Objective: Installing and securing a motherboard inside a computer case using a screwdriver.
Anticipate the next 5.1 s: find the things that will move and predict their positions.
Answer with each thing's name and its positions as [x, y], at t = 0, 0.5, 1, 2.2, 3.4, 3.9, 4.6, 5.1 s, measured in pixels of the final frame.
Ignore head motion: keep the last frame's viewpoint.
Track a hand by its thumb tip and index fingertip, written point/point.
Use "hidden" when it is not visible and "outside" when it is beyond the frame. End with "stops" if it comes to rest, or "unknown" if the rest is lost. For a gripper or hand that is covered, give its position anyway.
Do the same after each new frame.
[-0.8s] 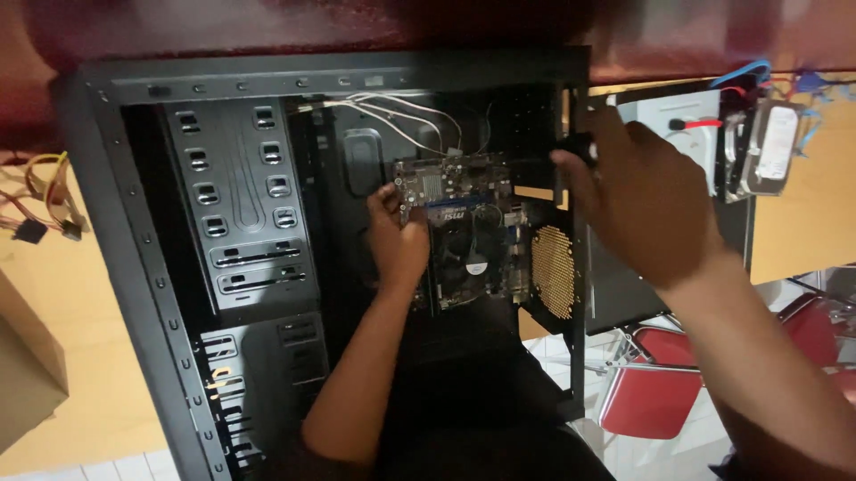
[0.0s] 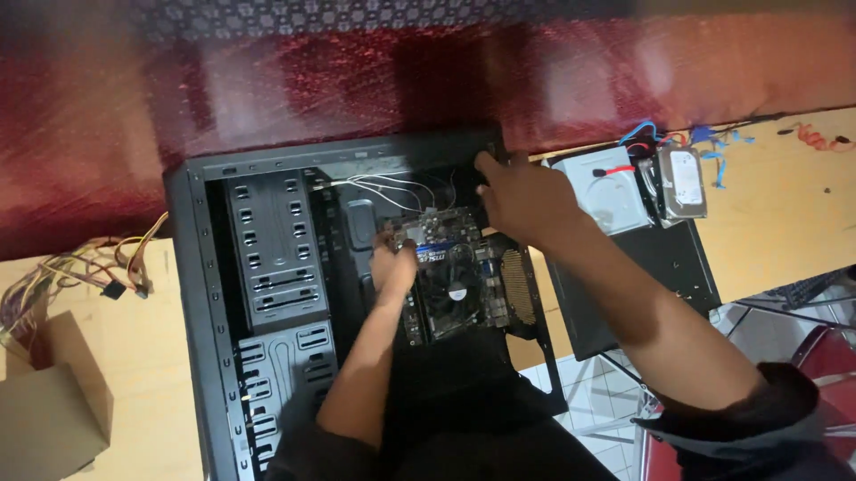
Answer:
black-handled screwdriver: [487, 180] [487, 171] [495, 176] [495, 178] [498, 203] [500, 191] [500, 187] [504, 194]
right hand: [486, 190]/[483, 169] [482, 175]/[480, 159] [494, 183]/[494, 165] [483, 185]/[494, 174] [500, 209]/[486, 192] [490, 192]/[502, 183] [492, 190]/[513, 183] [511, 200]/[492, 178]

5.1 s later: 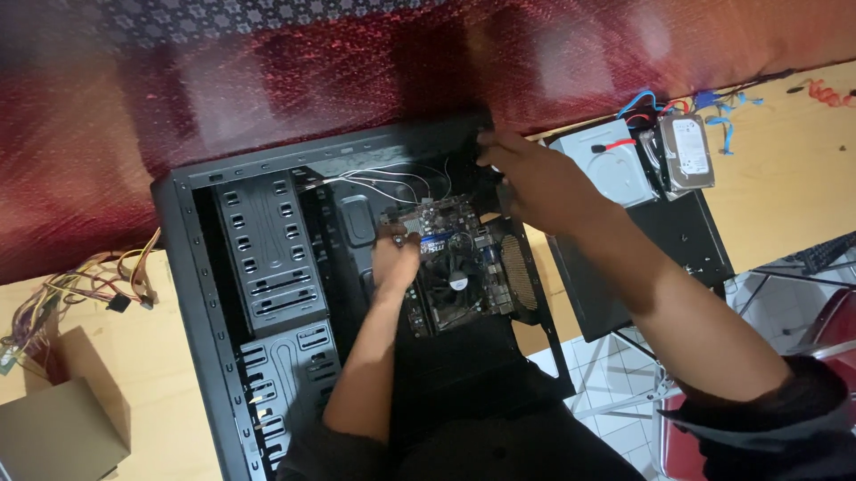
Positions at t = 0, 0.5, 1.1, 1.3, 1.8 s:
right hand: [503, 184]/[482, 163] [484, 164]/[488, 151] [493, 184]/[483, 162] [491, 169]/[496, 163] [487, 186]/[486, 165]

